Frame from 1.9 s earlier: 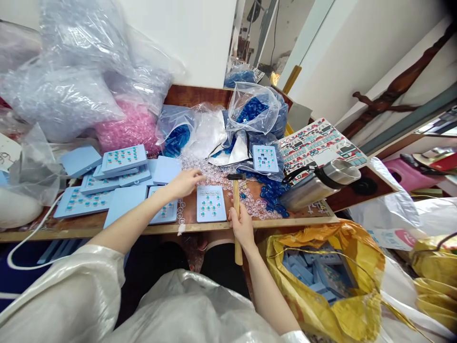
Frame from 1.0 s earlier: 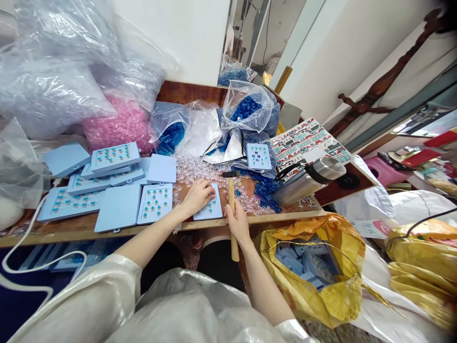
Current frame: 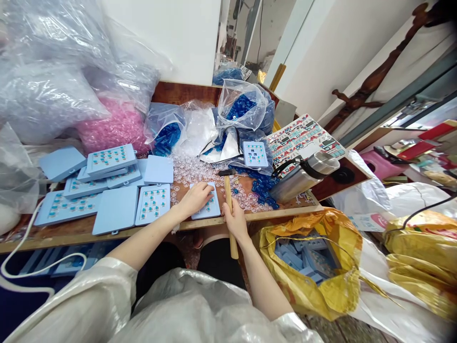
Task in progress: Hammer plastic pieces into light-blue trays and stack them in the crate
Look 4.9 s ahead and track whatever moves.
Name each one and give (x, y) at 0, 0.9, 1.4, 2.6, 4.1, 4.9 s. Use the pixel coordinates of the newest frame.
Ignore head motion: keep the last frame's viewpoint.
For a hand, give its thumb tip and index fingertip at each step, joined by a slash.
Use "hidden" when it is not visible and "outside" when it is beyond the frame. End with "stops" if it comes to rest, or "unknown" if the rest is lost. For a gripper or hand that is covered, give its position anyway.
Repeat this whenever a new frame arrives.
wooden-handled hammer: (231, 210) (235, 216) (233, 221) (232, 225) (238, 233) (236, 220)
left hand: (212, 195)/(213, 194) (211, 194)/(211, 194) (178, 189)/(181, 190) (205, 200)/(203, 197) (210, 193)/(209, 190) (199, 189)/(201, 183)
right hand: (225, 204)/(223, 197) (229, 218)/(228, 206) (228, 217)/(226, 208) (226, 225)/(225, 213) (234, 231)/(231, 221) (232, 219)/(230, 210)

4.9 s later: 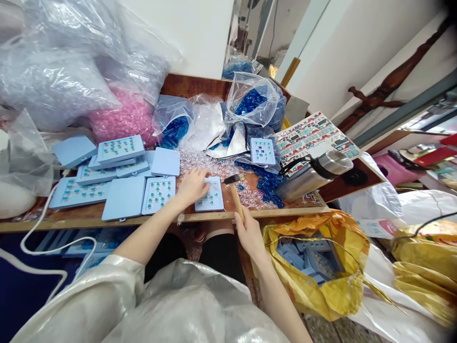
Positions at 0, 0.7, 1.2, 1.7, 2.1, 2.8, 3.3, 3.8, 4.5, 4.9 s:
wooden-handled hammer: (241, 215) (242, 224) (232, 225) (227, 223) (230, 225) (228, 226) (232, 227) (240, 227) (236, 225) (234, 227)
left hand: (204, 183)/(206, 177) (200, 195)/(201, 195) (200, 200)/(200, 194) (194, 197)/(194, 189) (189, 199)/(192, 198) (204, 200)/(204, 196) (183, 195)/(184, 192) (209, 194)/(214, 191) (209, 201)/(214, 188) (204, 198)/(208, 182)
right hand: (237, 215)/(235, 205) (237, 221)/(235, 212) (226, 223)/(224, 212) (223, 224)/(221, 214) (227, 227)/(225, 216) (226, 227)/(223, 217) (227, 228)/(225, 217) (235, 227)/(234, 216) (232, 226)/(230, 215) (231, 228)/(229, 218)

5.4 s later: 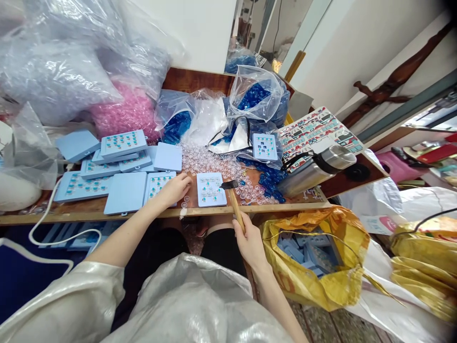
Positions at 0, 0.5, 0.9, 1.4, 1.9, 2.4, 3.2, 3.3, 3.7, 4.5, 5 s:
wooden-handled hammer: (240, 221) (239, 222) (231, 227) (242, 224) (249, 218) (250, 212) (275, 225) (273, 221) (238, 210) (228, 213) (239, 209)
short blue plastic piece: hidden hidden hidden hidden hidden hidden hidden (249, 171) (208, 185) stops
left hand: (189, 186)/(192, 188) (205, 200)/(207, 200) (204, 202)/(204, 193) (187, 177)/(192, 177) (193, 179)/(196, 177) (190, 182)/(195, 186) (259, 178)/(263, 178) (245, 173)/(249, 171) (206, 186)/(207, 185) (207, 188)/(208, 189) (176, 138)/(180, 139)
right hand: (237, 221)/(234, 212) (234, 222)/(232, 212) (227, 228)/(223, 216) (238, 223)/(236, 213) (244, 215)/(241, 210) (245, 207)/(243, 203) (272, 217)/(272, 210) (268, 216)/(268, 207) (234, 210)/(232, 200) (227, 216)/(223, 206) (237, 212)/(235, 202)

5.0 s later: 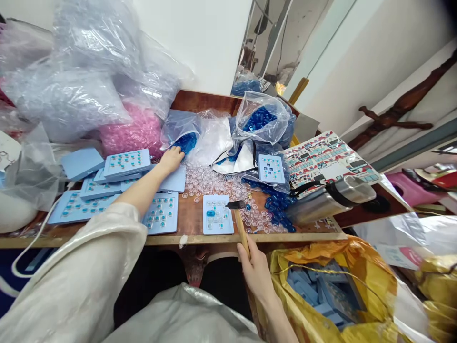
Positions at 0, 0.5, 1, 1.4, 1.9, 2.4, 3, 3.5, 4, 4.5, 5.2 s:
wooden-handled hammer: (244, 241) (247, 243) (238, 241) (243, 236) (252, 231) (253, 231) (252, 231) (252, 235) (252, 239) (266, 258) (260, 258)
small blue plastic piece: hidden hidden hidden hidden hidden hidden (234, 207) (230, 215) (240, 223) (233, 219) (223, 214)
left hand: (180, 157)/(184, 158) (214, 207)/(213, 202) (214, 207)/(214, 206) (217, 196)/(216, 196) (223, 162)/(224, 166) (222, 163)/(222, 165) (234, 201)/(233, 198) (229, 221)/(227, 217) (232, 220)/(238, 213) (238, 225)/(241, 225) (226, 218)/(222, 213)
right hand: (242, 245)/(240, 231) (243, 241)/(242, 228) (237, 241)/(234, 227) (241, 237)/(237, 224) (249, 227)/(245, 219) (250, 227)/(245, 222) (248, 226)/(245, 220) (247, 229)/(243, 224) (246, 233)/(243, 224) (263, 245)/(259, 236) (255, 249)/(252, 238)

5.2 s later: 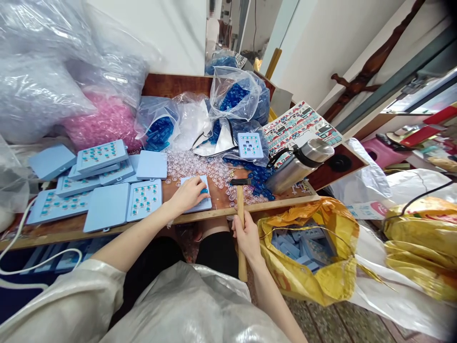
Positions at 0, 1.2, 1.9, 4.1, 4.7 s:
wooden-handled hammer: (241, 224) (230, 214) (222, 226) (216, 213) (218, 212)
long blue plastic piece: hidden (173, 147) (198, 202) hidden hidden
left hand: (209, 195)/(205, 191) (173, 153)/(175, 147) (197, 205)/(199, 201) outside (153, 219)/(155, 208)
right hand: (236, 216)/(234, 209) (225, 213)/(225, 205) (220, 228)/(217, 215) (207, 198)/(211, 194) (212, 198)/(213, 194)

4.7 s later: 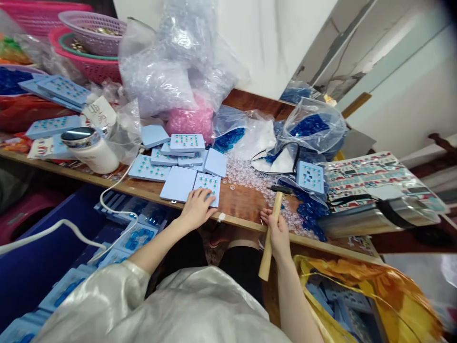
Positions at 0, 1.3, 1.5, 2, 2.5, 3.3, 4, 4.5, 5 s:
wooden-handled hammer: (272, 230) (274, 227) (274, 227) (274, 227) (273, 226) (259, 217) (264, 217) (271, 224) (264, 218)
light-blue tray with teal dots: (206, 190) (246, 201) stops
left hand: (215, 211)/(218, 202) (239, 189)/(242, 187) (236, 187)/(239, 188) (237, 179)/(242, 181) (244, 190)/(247, 191) (241, 191)/(241, 171) (222, 185)/(226, 185) (248, 190)/(249, 189) (245, 192)/(249, 181)
right hand: (270, 214)/(267, 210) (271, 215)/(267, 210) (271, 215)/(267, 210) (271, 215)/(267, 210) (270, 214)/(266, 210) (258, 217)/(254, 208) (261, 217)/(256, 209) (267, 222)/(263, 213) (261, 218)/(257, 208)

